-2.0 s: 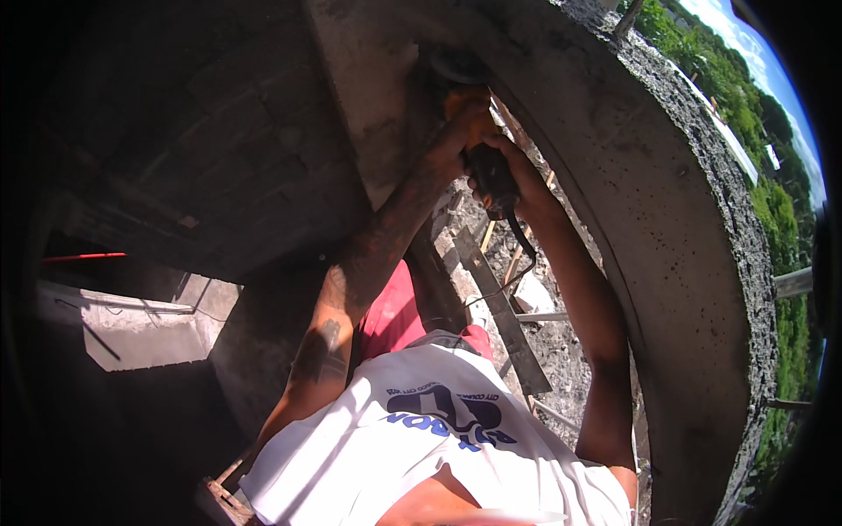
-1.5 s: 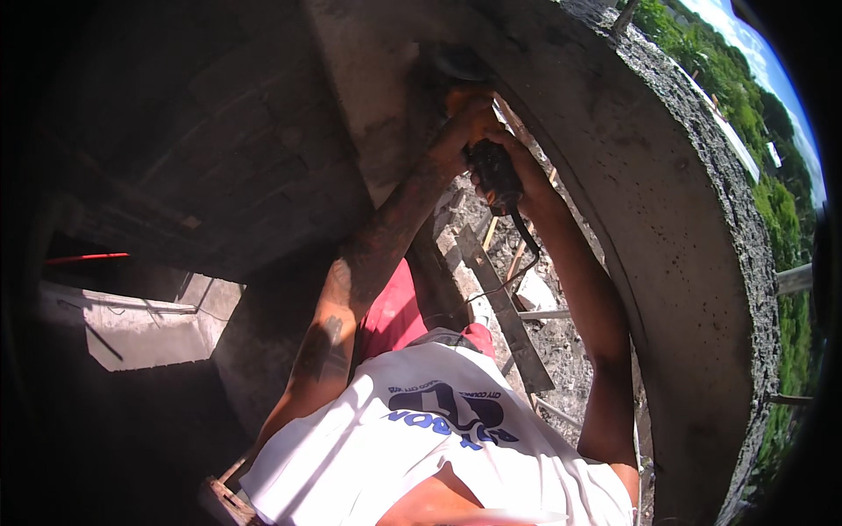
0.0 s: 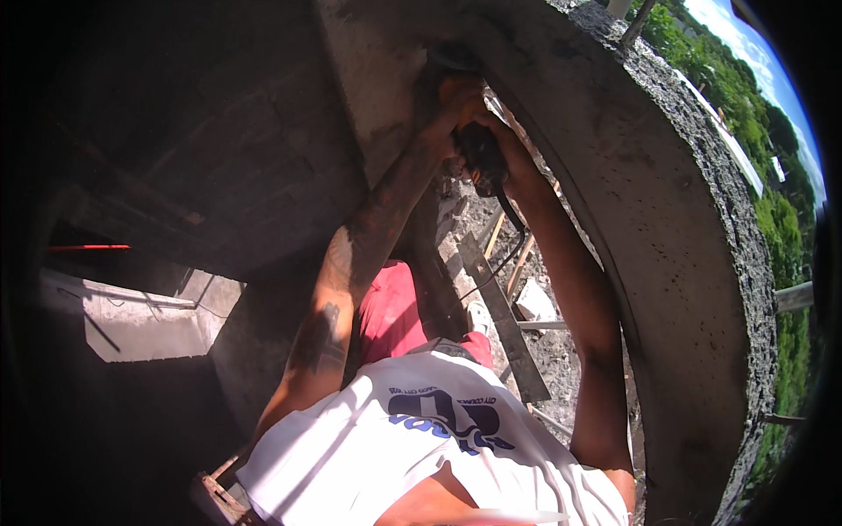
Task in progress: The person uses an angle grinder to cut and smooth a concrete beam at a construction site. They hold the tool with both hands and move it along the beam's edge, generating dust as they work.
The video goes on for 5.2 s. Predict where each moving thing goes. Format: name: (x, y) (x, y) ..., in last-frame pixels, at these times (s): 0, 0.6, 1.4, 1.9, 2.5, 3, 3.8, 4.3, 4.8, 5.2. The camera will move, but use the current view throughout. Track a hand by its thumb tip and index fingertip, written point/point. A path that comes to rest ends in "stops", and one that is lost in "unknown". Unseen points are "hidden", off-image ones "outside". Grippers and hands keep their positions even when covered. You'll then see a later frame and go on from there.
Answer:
orange and black angle grinder: (467, 116) (465, 112) (347, 202) (401, 247) (461, 375) (527, 478) (570, 417) stops
left hand: (472, 84)/(482, 100) (470, 85)/(483, 100) (333, 176)/(360, 176) (402, 223)/(422, 223) (472, 354)/(487, 352) (539, 485)/(542, 465) (584, 417)/(581, 413) (583, 411)/(579, 402) stops

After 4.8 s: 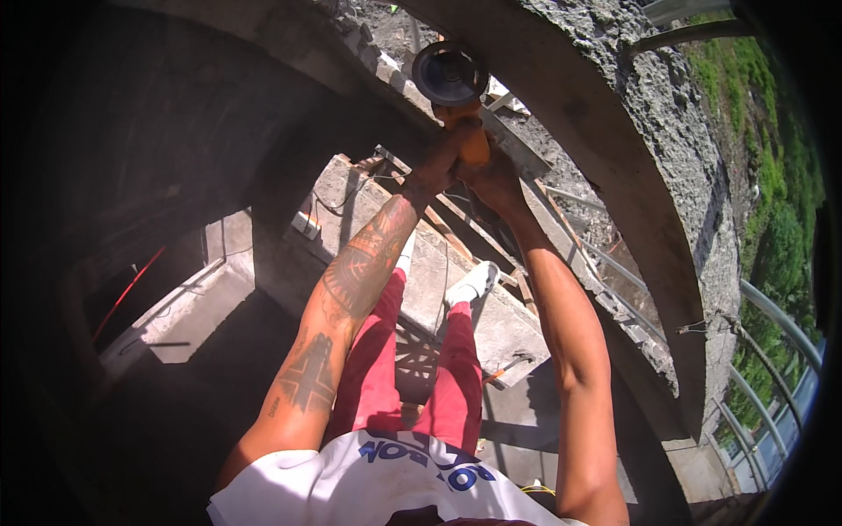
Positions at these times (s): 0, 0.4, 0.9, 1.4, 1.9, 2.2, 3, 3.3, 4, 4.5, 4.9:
orange and black angle grinder: (468, 134) (469, 135) (473, 135) (475, 136) (476, 135) (479, 140) (484, 145) (485, 146) (478, 148) (477, 139) (475, 139)
left hand: (473, 123)/(481, 123) (474, 124)/(482, 126) (479, 125)/(487, 129) (481, 129)/(489, 131) (480, 125)/(489, 128) (483, 131)/(494, 133) (488, 137)/(498, 137) (489, 139)/(497, 138) (486, 140)/(492, 140) (481, 130)/(488, 131) (481, 129)/(488, 131)
right hand: (451, 165)/(471, 134) (454, 165)/(471, 134) (457, 170)/(476, 136) (455, 167)/(476, 138) (457, 166)/(477, 139) (462, 175)/(479, 146) (468, 178)/(486, 147) (469, 183)/(484, 151) (462, 180)/(480, 153) (459, 178)/(474, 152) unknown

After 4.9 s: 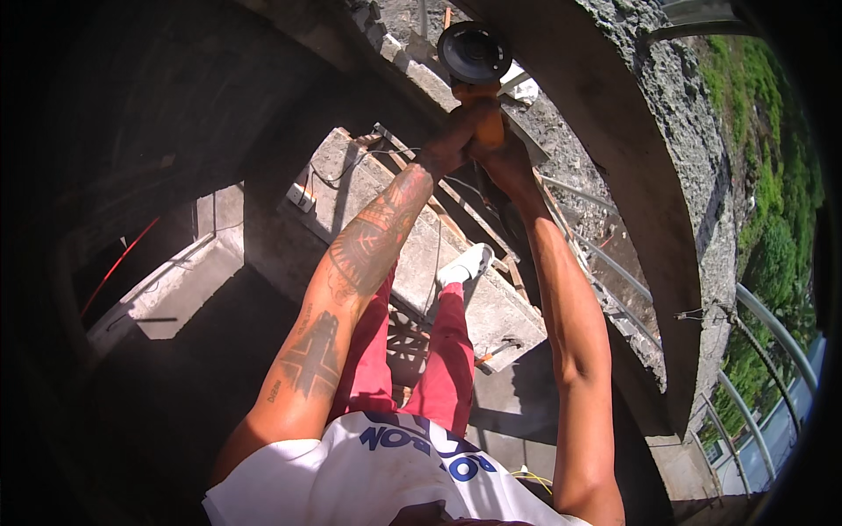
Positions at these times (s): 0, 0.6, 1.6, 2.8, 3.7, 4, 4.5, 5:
orange and black angle grinder: (484, 114) (493, 123) (500, 131) (509, 144) (511, 147) (514, 152) (517, 158) (521, 165)
left hand: (492, 105)/(498, 108) (499, 112)/(505, 114) (506, 123)/(509, 124) (517, 137)/(520, 138) (519, 141)/(523, 142) (522, 145)/(524, 146) (527, 151)/(529, 152) (532, 158)/(532, 157)

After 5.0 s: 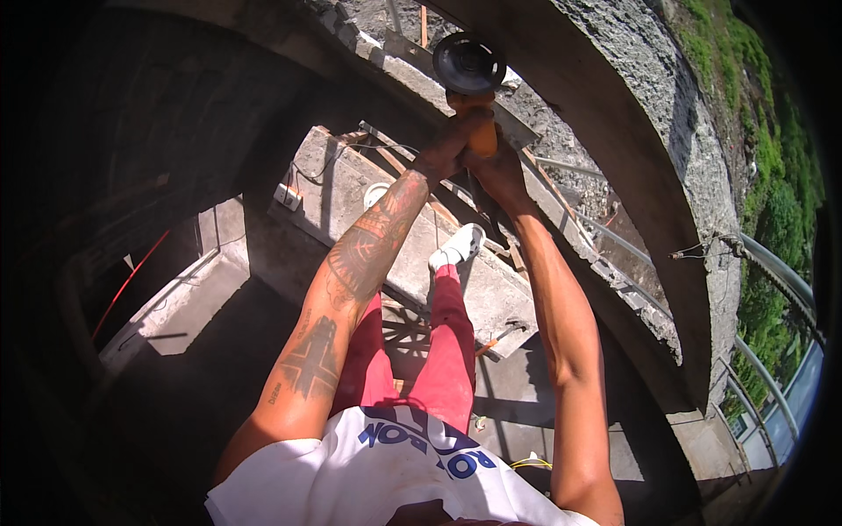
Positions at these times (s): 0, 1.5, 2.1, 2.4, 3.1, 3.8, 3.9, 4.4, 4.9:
orange and black angle grinder: (478, 124) (500, 143) (515, 154) (525, 160) (541, 151) (544, 147) (545, 148) (548, 152) (553, 160)
left hand: (487, 115)/(491, 116) (508, 135)/(511, 137) (523, 149)/(525, 147) (531, 155)/(535, 152) (546, 141)/(549, 135) (548, 135)/(550, 130) (548, 136)/(549, 130) (552, 141)/(552, 136) (558, 150)/(559, 144)
right hand: (459, 154)/(478, 128) (482, 175)/(498, 148) (499, 185)/(510, 159) (511, 198)/(521, 170) (534, 192)/(537, 153) (540, 186)/(541, 151) (539, 187)/(541, 153) (543, 190)/(545, 156) (545, 198)/(549, 163)

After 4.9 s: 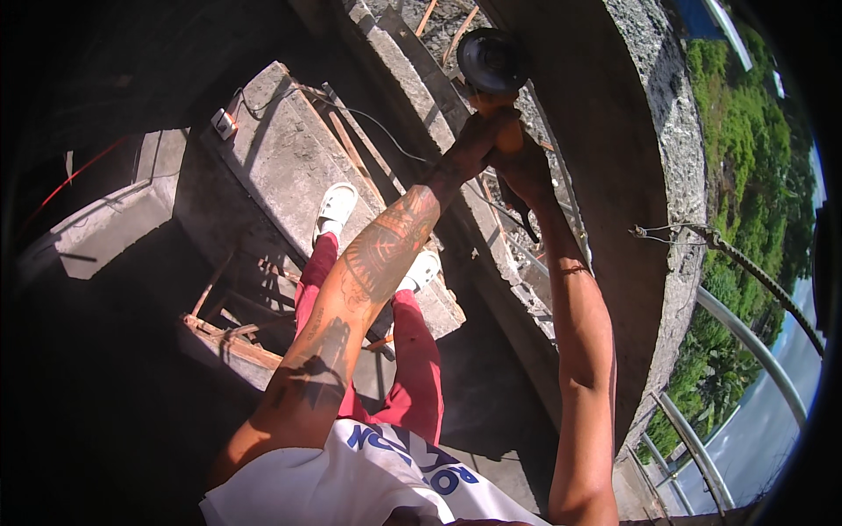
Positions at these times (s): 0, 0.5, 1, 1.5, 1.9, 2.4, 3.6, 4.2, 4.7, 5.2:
orange and black angle grinder: (504, 125) (506, 132) (510, 141) (513, 150) (517, 159) (520, 167) (525, 187) (528, 195) (532, 205) (533, 214)
left hand: (512, 114)/(515, 114) (516, 121)/(519, 122) (519, 131)/(522, 131) (523, 140)/(526, 140) (527, 151)/(529, 150) (531, 159)/(532, 157) (536, 180)/(538, 177) (537, 187)/(539, 183) (542, 197)/(542, 193) (543, 207)/(543, 204)
right hand: (483, 162)/(498, 130) (487, 169)/(502, 138) (490, 177)/(504, 147) (495, 183)/(509, 156) (498, 193)/(510, 165) (500, 199)/(513, 175) (506, 218)/(519, 194) (509, 227)/(521, 201) (510, 231)/(521, 216) (513, 242)/(526, 219)

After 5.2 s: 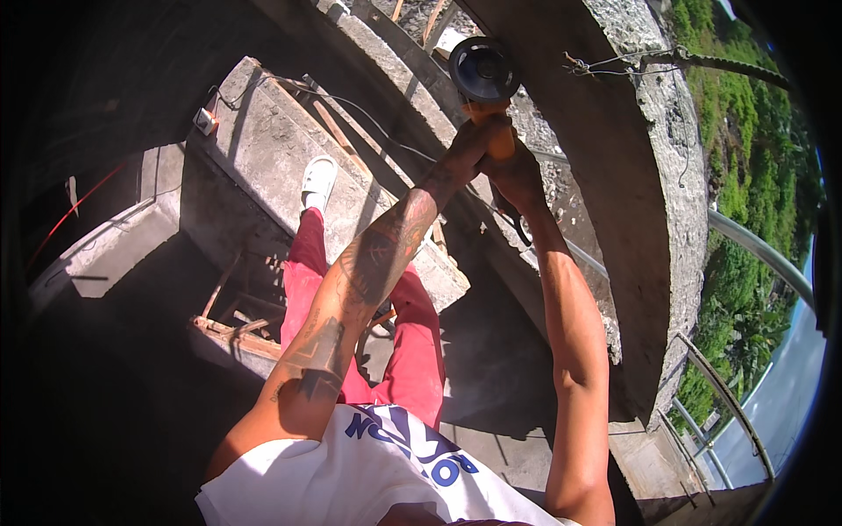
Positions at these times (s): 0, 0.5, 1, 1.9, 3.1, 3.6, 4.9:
orange and black angle grinder: (495, 131) (499, 142) (506, 158) (510, 172) (518, 189) (521, 189) (532, 206)
left hand: (502, 120)/(507, 122) (507, 130)/(511, 133) (515, 149)/(519, 149) (520, 162)/(524, 164) (530, 180)/(531, 179) (532, 184)/(532, 182) (541, 198)/(542, 197)
right hand: (476, 162)/(489, 140) (481, 174)/(494, 150) (486, 189)/(499, 173) (491, 200)/(506, 175) (503, 210)/(516, 191) (505, 215)/(518, 190) (513, 229)/(527, 206)

